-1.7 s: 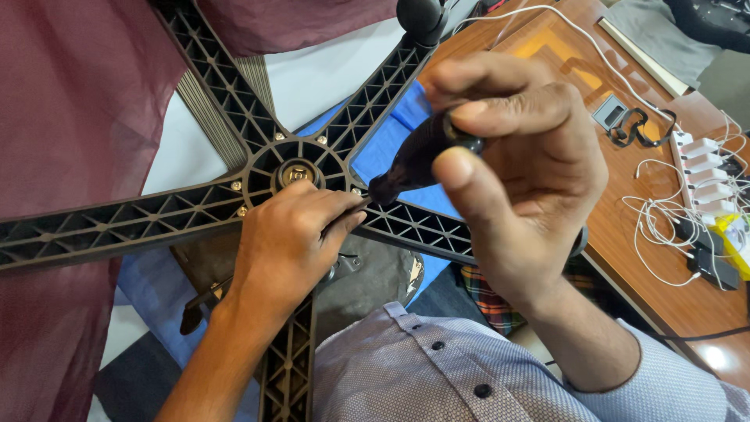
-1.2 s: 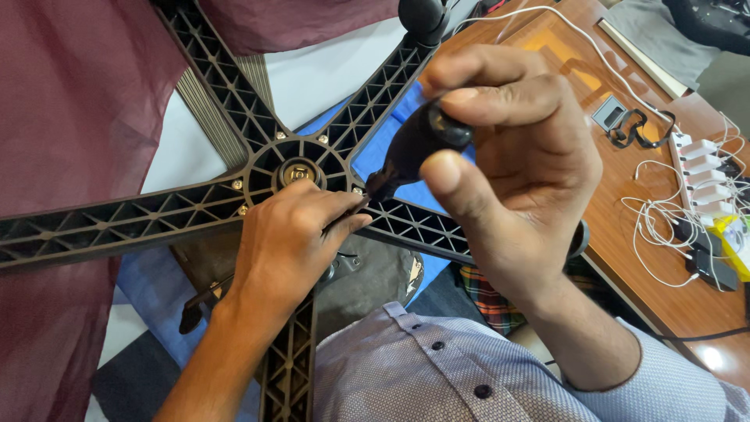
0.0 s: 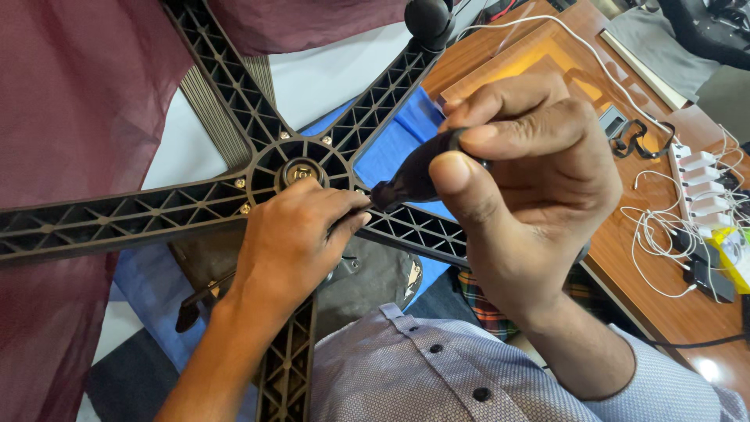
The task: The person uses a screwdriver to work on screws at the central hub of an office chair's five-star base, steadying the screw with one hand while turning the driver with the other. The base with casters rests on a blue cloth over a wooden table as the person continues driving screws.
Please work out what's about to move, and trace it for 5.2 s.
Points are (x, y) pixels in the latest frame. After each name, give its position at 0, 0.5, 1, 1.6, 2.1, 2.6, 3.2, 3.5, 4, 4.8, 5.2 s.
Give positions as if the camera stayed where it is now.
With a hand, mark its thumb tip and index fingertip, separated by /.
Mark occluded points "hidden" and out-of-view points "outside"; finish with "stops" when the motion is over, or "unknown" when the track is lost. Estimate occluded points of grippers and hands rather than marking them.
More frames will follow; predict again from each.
black-handled screwdriver: (416, 173) (419, 172) (428, 162) (435, 160) (430, 164) (416, 166) (430, 168) (432, 162) stops
right hand: (454, 160)/(478, 144) (445, 167)/(479, 155) (466, 154)/(490, 139) (462, 158)/(500, 131) (452, 171)/(482, 139) (457, 166)/(475, 140) (474, 165)/(491, 132) (488, 162)/(493, 125) (479, 164)/(493, 131) (481, 163)/(498, 133) (483, 157)/(500, 128)

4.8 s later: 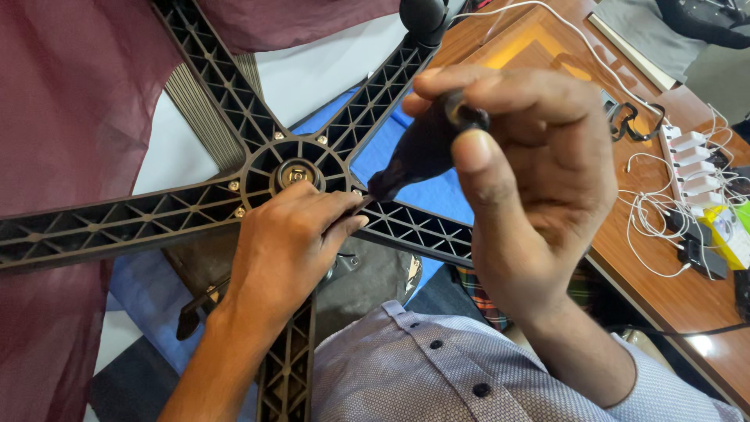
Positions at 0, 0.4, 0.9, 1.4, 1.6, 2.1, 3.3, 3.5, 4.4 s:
right hand: (470, 155)/(487, 124) (472, 149)/(489, 118) (469, 153)/(486, 109) (474, 152)/(481, 112) (475, 154)/(476, 111) (446, 149)/(478, 121) (471, 154)/(499, 110) (469, 158)/(486, 117) (471, 159)/(488, 125)

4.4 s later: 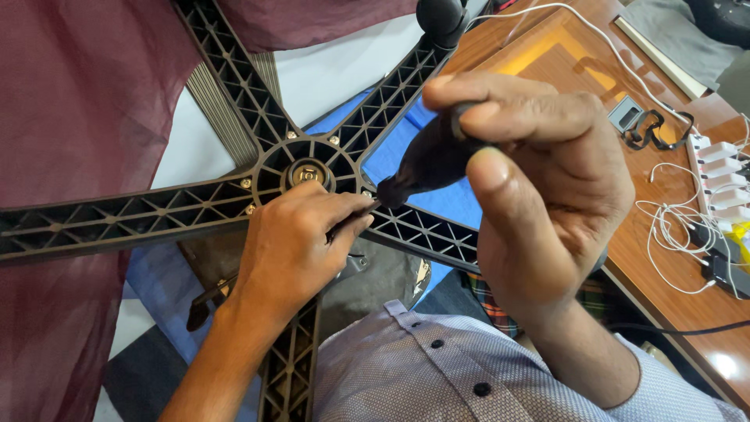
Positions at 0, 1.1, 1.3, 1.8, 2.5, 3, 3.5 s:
black-handled screwdriver: (427, 163) (430, 178) (435, 176) (429, 185) (437, 173) (432, 172) (404, 175)
right hand: (478, 161)/(496, 128) (467, 162)/(498, 145) (504, 171)/(511, 141) (494, 159)/(500, 130) (491, 125)/(523, 120) (470, 147)/(501, 128) (466, 134)/(480, 115)

